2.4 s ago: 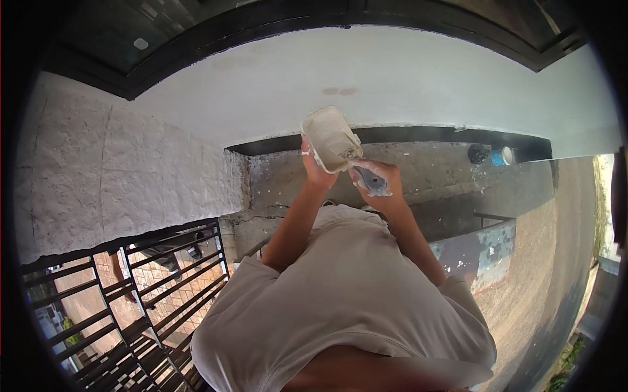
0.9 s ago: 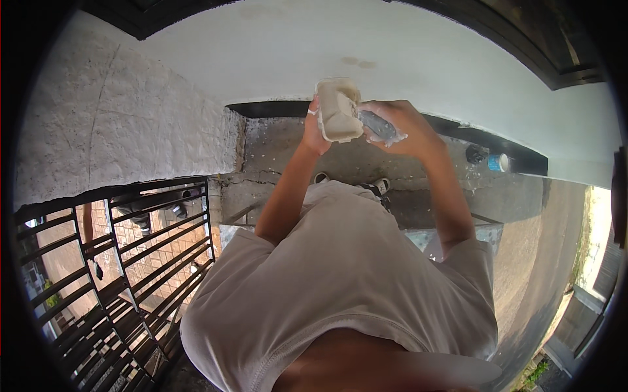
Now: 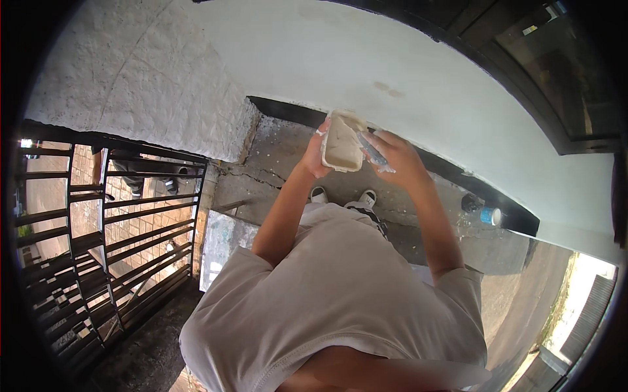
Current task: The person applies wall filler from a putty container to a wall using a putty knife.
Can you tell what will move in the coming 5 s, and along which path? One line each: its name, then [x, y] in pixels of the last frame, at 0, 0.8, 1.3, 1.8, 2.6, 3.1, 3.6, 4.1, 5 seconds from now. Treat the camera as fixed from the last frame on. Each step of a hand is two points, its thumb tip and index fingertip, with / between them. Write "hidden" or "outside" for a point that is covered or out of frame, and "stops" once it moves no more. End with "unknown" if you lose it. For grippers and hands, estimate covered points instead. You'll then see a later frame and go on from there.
rectangular plastic putty container: [343, 142] [350, 140] [352, 147] [350, 150] [347, 125] [342, 123] [350, 125] [351, 131] [351, 132]
putty knife with gray handle: [366, 146] [368, 172] [396, 137] [379, 152] [363, 158] [363, 170] [373, 142] [366, 159] [377, 146]
left hand: [324, 118]/[349, 121] [336, 119]/[358, 126] [342, 124]/[360, 134] [346, 119]/[362, 134] [323, 116]/[343, 109] [317, 112]/[340, 106] [319, 113]/[348, 107] [325, 112]/[353, 112] [327, 113]/[353, 114]
right hand: [371, 164]/[365, 139] [373, 186]/[368, 159] [393, 145]/[392, 133] [388, 149]/[385, 151] [375, 168]/[376, 146] [363, 182]/[361, 158] [366, 148]/[376, 130] [366, 170]/[362, 149] [374, 163]/[375, 141]

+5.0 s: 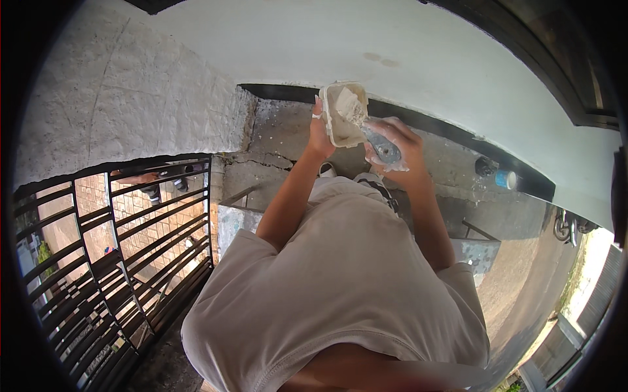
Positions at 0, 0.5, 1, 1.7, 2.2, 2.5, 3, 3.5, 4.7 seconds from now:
rectangular plastic putty container: [344, 114] [344, 112] [341, 112] [335, 112] [350, 120] [345, 113] [355, 118] [365, 108] [439, 142]
putty knife with gray handle: [369, 131] [355, 141] [374, 129] [368, 149] [370, 143] [376, 140] [378, 151] [411, 142] [479, 154]
left hand: [314, 97]/[344, 93] [326, 99]/[337, 90] [308, 99]/[339, 90] [300, 105]/[329, 90] [317, 105]/[350, 99] [312, 102]/[343, 95] [320, 103]/[349, 95] [344, 98]/[364, 91] [425, 128]/[437, 121]
right hand: [368, 149]/[366, 126] [353, 162]/[352, 135] [367, 143]/[372, 121] [365, 156]/[374, 140] [367, 155]/[375, 135] [371, 155]/[382, 134] [376, 161]/[383, 141] [413, 145]/[411, 134] [502, 151]/[483, 148]

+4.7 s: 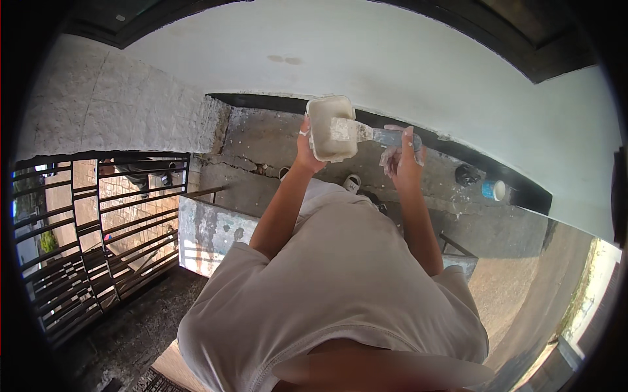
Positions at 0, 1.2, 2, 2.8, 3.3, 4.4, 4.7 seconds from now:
rectangular plastic putty container: [332, 128] [317, 120] [321, 121] [345, 131] [325, 116] [300, 119] [298, 117]
putty knife with gray handle: [376, 135] [392, 128] [362, 119] [382, 145] [382, 141] [343, 115] [335, 127]
left hand: [304, 114]/[333, 108] [289, 106]/[319, 99] [290, 103]/[328, 99] [319, 104]/[350, 110] [300, 92]/[335, 97] [292, 93]/[315, 101] [290, 92]/[315, 102]
right hand: [407, 127]/[386, 129] [427, 119]/[411, 121] [383, 130]/[379, 120] [398, 152]/[397, 150] [398, 152]/[400, 150] [348, 113]/[358, 121] [341, 127]/[348, 140]

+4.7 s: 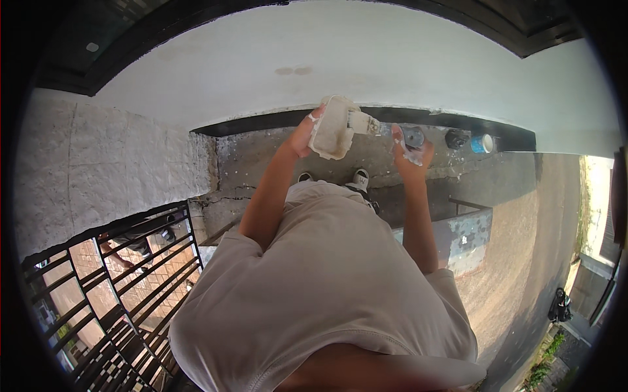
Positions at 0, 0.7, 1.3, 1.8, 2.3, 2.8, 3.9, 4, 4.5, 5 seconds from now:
rectangular plastic putty container: [334, 127] [322, 112] [318, 113] [333, 108] [336, 112] [346, 115] [346, 115] [346, 116] [340, 119] [351, 123]
putty knife with gray handle: [385, 129] [375, 130] [366, 119] [375, 118] [383, 124] [384, 130] [387, 125] [396, 123] [373, 128] [391, 134]
left hand: [323, 103]/[343, 109] [297, 94]/[326, 94] [293, 93]/[321, 94] [308, 90]/[337, 94] [313, 92]/[341, 96] [324, 94]/[350, 99] [322, 94]/[349, 98] [321, 96]/[350, 100] [318, 99]/[344, 103] [334, 102]/[357, 109]
right hand: [392, 129]/[398, 139] [398, 133]/[393, 141] [391, 135]/[387, 134] [393, 140]/[388, 140] [403, 148]/[396, 150] [408, 152]/[400, 155] [417, 152]/[409, 155] [417, 153]/[408, 155] [402, 151]/[394, 152] [407, 162]/[401, 163]

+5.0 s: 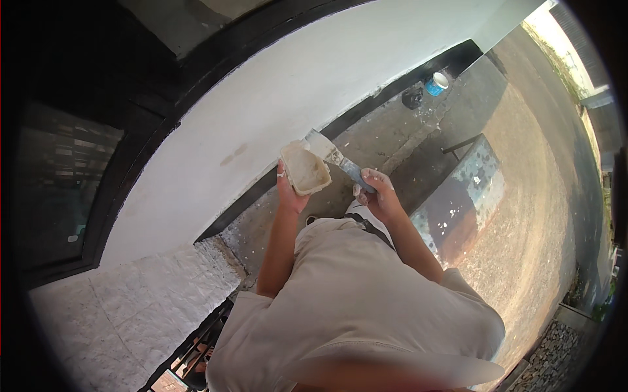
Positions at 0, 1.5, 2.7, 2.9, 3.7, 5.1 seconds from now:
rectangular plastic putty container: [305, 168] [338, 134] [349, 118] [345, 119] [347, 123] [352, 123]
putty knife with gray handle: [339, 159] [370, 88] [364, 73] [375, 71] [365, 75] [360, 77]
left hand: [279, 161]/[303, 151] [313, 133]/[329, 123] [326, 114]/[341, 107] [323, 115]/[336, 108] [325, 120]/[336, 112] [329, 124]/[341, 112]
right hand: [368, 172]/[364, 176] [373, 89]/[373, 92] [365, 64]/[366, 67] [382, 68]/[383, 70] [371, 77]/[373, 72] [369, 80]/[365, 75]

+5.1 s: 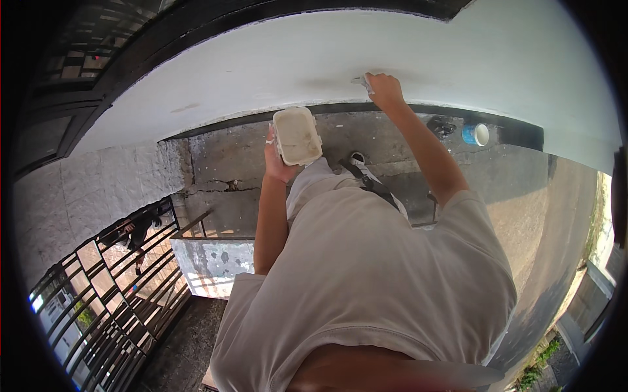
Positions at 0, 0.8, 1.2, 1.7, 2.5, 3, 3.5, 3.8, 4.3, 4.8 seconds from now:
rectangular plastic putty container: [297, 136] [299, 141] [299, 145] [307, 153] [306, 157] [281, 157] [278, 155] [271, 163] [260, 167] [264, 158]
putty knife with gray handle: [364, 82] [372, 94] [367, 81] [378, 97] [363, 87] [365, 75] [369, 80] [370, 78] [377, 70] [373, 67]
left hand: [268, 126]/[296, 116] [274, 130]/[300, 123] [274, 135]/[300, 126] [280, 144]/[305, 133] [279, 154]/[303, 139] [253, 153]/[277, 137] [252, 148]/[278, 137] [247, 154]/[271, 144] [239, 155]/[263, 146] [240, 149]/[264, 139]
right hand: [372, 91]/[370, 84] [372, 97]/[375, 91] [369, 89]/[372, 81] [382, 105]/[379, 92] [363, 84]/[362, 87] [371, 62]/[376, 65] [371, 76]/[383, 78] [377, 70]/[393, 71] [378, 69]/[393, 70] [371, 64]/[383, 64]

